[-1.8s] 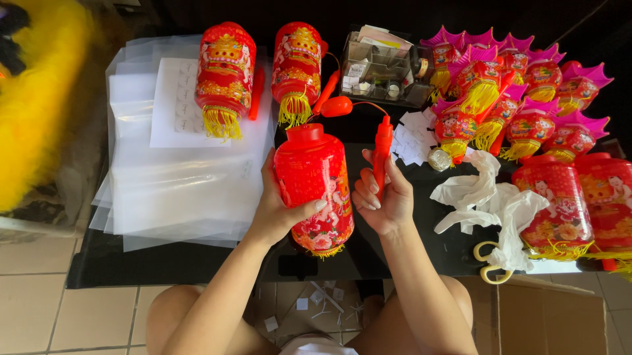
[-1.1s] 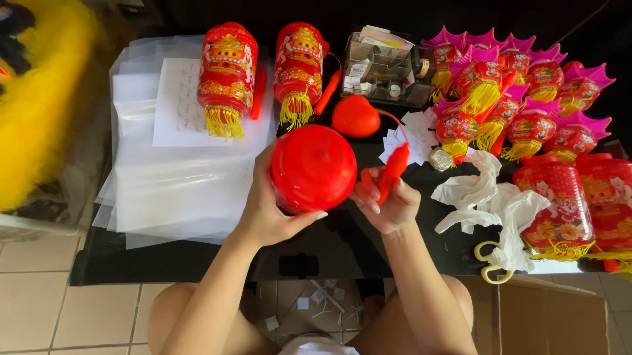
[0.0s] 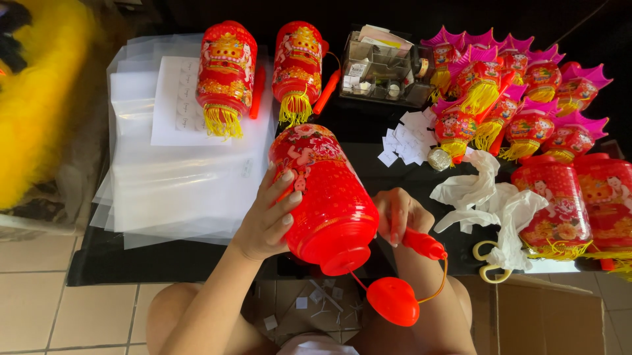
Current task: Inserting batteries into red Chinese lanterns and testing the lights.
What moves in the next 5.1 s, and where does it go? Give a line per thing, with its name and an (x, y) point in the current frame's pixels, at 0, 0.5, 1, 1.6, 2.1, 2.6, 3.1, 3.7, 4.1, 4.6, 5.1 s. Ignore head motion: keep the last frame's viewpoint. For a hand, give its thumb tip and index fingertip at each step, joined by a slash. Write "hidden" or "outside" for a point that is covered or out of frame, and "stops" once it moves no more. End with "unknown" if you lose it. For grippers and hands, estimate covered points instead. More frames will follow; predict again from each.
red lantern with yellow tassel: (324, 197) (310, 198) (292, 199) (298, 187) (290, 168) (280, 158) (293, 172) (316, 190) (312, 200) (303, 221) (307, 222)
red tube lantern handle: (423, 244) (373, 168) (361, 170) (365, 172) (356, 171) (351, 171) (352, 170) (352, 173) (340, 185) (327, 193) (325, 184)
left hand: (324, 231)/(296, 221) (308, 215)/(301, 151) (274, 186)/(293, 166) (271, 182)/(288, 157) (307, 179)/(246, 136) (310, 176)/(238, 135) (311, 180)/(250, 137) (307, 174)/(285, 166) (315, 187)/(312, 162) (327, 172)/(325, 171) (319, 167)/(314, 172)
right hand: (415, 248)/(397, 242) (387, 165)/(358, 164) (375, 163)/(345, 160) (380, 164)/(347, 164) (365, 162)/(336, 166) (358, 163)/(331, 165) (358, 163)/(333, 164) (354, 163)/(341, 161) (344, 173)/(328, 177) (328, 182)/(316, 197) (318, 188)/(314, 194)

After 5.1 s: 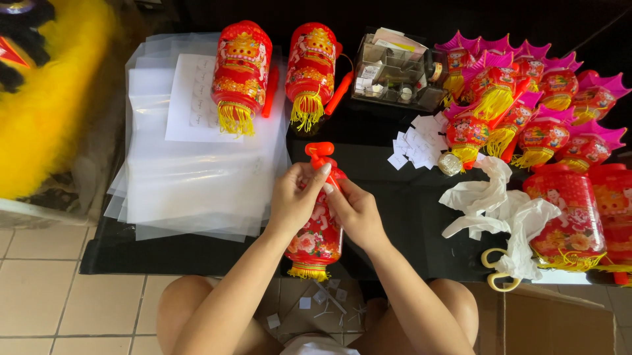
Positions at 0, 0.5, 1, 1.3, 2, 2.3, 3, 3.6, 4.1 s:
red lantern with yellow tassel: (316, 222) (318, 224) (315, 232) (320, 232) (330, 233) (352, 224) (344, 228) (347, 223) (342, 231)
red tube lantern handle: (335, 184) (334, 181) (333, 185) (334, 185) (327, 189) (327, 183) (331, 169) (358, 158) (308, 190)
blue and white AA battery: hidden hidden hidden hidden (289, 179) (272, 194) (277, 197) (279, 197) hidden
left hand: (330, 167)/(325, 172) (324, 164)/(322, 168) (323, 160)/(324, 165) (315, 159)/(319, 160) (280, 150)/(298, 155) (284, 156)/(299, 160) (284, 157)/(302, 158) (286, 158)/(307, 158) (293, 160)/(315, 161)
right hand: (328, 188)/(324, 194) (335, 185)/(326, 199) (336, 185)/(323, 190) (322, 192)/(333, 174) (321, 197)/(325, 180) (328, 193)/(329, 178) (327, 178)/(346, 163) (350, 169)/(357, 150) (306, 201)/(305, 173)

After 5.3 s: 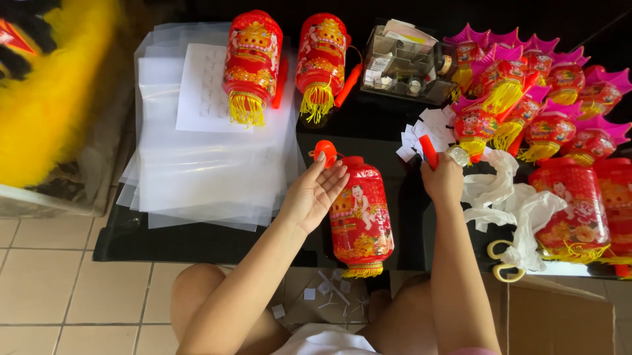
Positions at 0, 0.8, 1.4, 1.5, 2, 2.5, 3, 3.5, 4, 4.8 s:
red lantern with yellow tassel: (359, 215) (355, 217) (355, 218) (353, 218) (346, 222) stops
red tube lantern handle: (430, 154) (364, 172) (357, 180) (359, 180) (349, 181) (353, 184) (354, 184) stops
left hand: (324, 156)/(332, 161) (328, 157)/(331, 163) (334, 157)/(339, 162) (336, 155)/(344, 158) (331, 157)/(331, 172) (335, 161)/(330, 175) (332, 156)/(330, 168) (336, 162)/(335, 171) (336, 163)/(334, 173) (334, 161)/(337, 161)
right hand: (423, 165)/(435, 162) (365, 181)/(364, 162) (364, 191)/(362, 169) (363, 190)/(360, 171) (355, 196)/(360, 178) (360, 192)/(358, 186) (356, 193)/(365, 180) (364, 198)/(363, 192) (360, 195)/(366, 184) (351, 206)/(364, 185)

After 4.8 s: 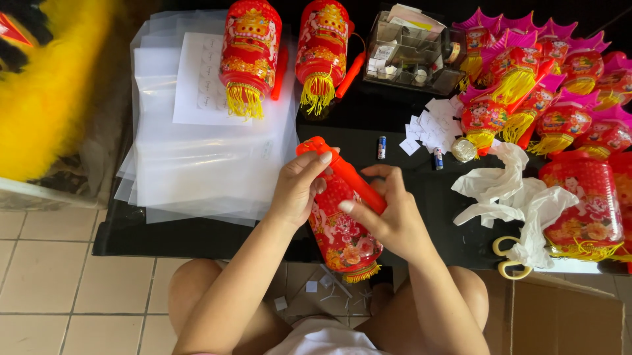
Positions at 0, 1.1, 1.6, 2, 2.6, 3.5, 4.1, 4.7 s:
red lantern with yellow tassel: (343, 222) (340, 223) (338, 225) (338, 226) (245, 146) (224, 35) (226, 56) (226, 55)
red tube lantern handle: (355, 182) (345, 176) (351, 187) (366, 174) (286, 122) (256, 24) (258, 85) (258, 85)
red lantern with yellow tassel: (250, 50) (250, 50) (250, 50) (250, 50) (250, 50) (295, 51) (289, 64) (293, 64)
red lantern with yellow tassel: (322, 48) (322, 48) (322, 48) (322, 48) (322, 48) (341, 47) (345, 53) (345, 53)
red lantern with yellow tassel: (580, 204) (580, 204) (580, 204) (580, 204) (580, 204) (580, 204) (580, 204) (614, 223)
left hand: (332, 155)/(336, 155) (327, 156)/(331, 148) (327, 164)/(334, 156) (335, 180)/(325, 158) (277, 190)/(213, 151) (235, 49)/(201, 22) (240, 67)/(195, 38) (233, 94)/(177, 67)
right hand: (349, 201)/(363, 180) (365, 186)/(356, 205) (367, 187)/(363, 225) (383, 175)/(366, 195) (297, 154)/(292, 136) (247, 67)/(248, 37) (276, 94)/(290, 20) (586, 229)/outside

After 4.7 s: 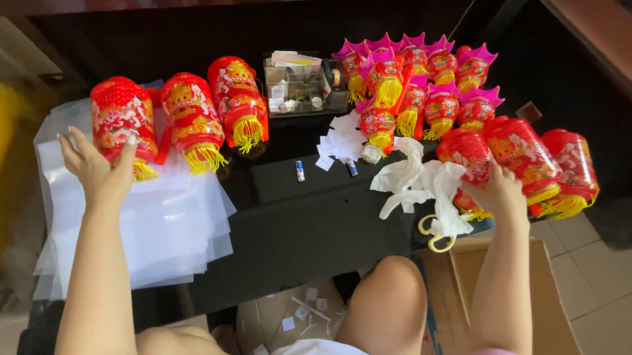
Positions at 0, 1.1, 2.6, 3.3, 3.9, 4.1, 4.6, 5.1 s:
red lantern with yellow tassel: (468, 168) (577, 138) (234, 175) (243, 174) (236, 167) (250, 173) (255, 214) (272, 236)
crumpled white tissue: (423, 185) (423, 185) (423, 185) (318, 215) (261, 230) (266, 206) (324, 211) (331, 205)
left hand: (131, 142)/(71, 130) (229, 218)/(156, 150) (242, 204)/(231, 173) (247, 205)/(245, 179) (259, 203)/(252, 180) (259, 210)/(248, 190) (230, 221)/(242, 193) (254, 232)/(261, 222)
right hand: (461, 180)/(493, 154) (611, 177)/(605, 164) (393, 158)/(444, 147) (317, 225)/(316, 210) (266, 240)/(255, 202) (261, 221)/(259, 174) (303, 214)/(305, 186) (328, 212)/(323, 181)

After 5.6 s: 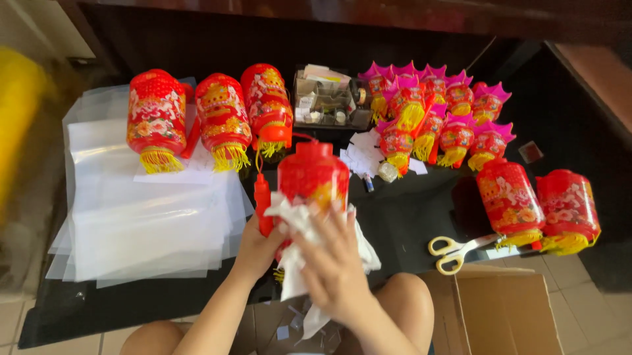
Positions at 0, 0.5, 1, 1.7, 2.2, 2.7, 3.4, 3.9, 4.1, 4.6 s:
red lantern with yellow tassel: (312, 197) (295, 232) (317, 252) (288, 200) (302, 219) (301, 220) (312, 225) (313, 226) (331, 231) (337, 243)
crumpled white tissue: (311, 247) (331, 255) (336, 192) (296, 226) (332, 200) (322, 207) (335, 208) (340, 199) (357, 201) (378, 166)
left hand: (286, 224)/(289, 213) (267, 224)/(296, 208) (293, 254)/(312, 227) (289, 234)/(255, 209) (307, 259)/(286, 205) (313, 257)/(289, 201) (304, 268)/(289, 199) (311, 265)/(292, 197) (334, 269)/(307, 198) (278, 229)/(332, 232)
right hand: (305, 260)/(293, 230) (335, 278)/(333, 244) (350, 209)/(331, 179) (295, 246)/(283, 220) (335, 178)/(338, 180) (330, 195)/(320, 168) (333, 177)/(348, 204) (329, 199)/(335, 183) (349, 197)/(352, 188) (378, 175)/(368, 171)

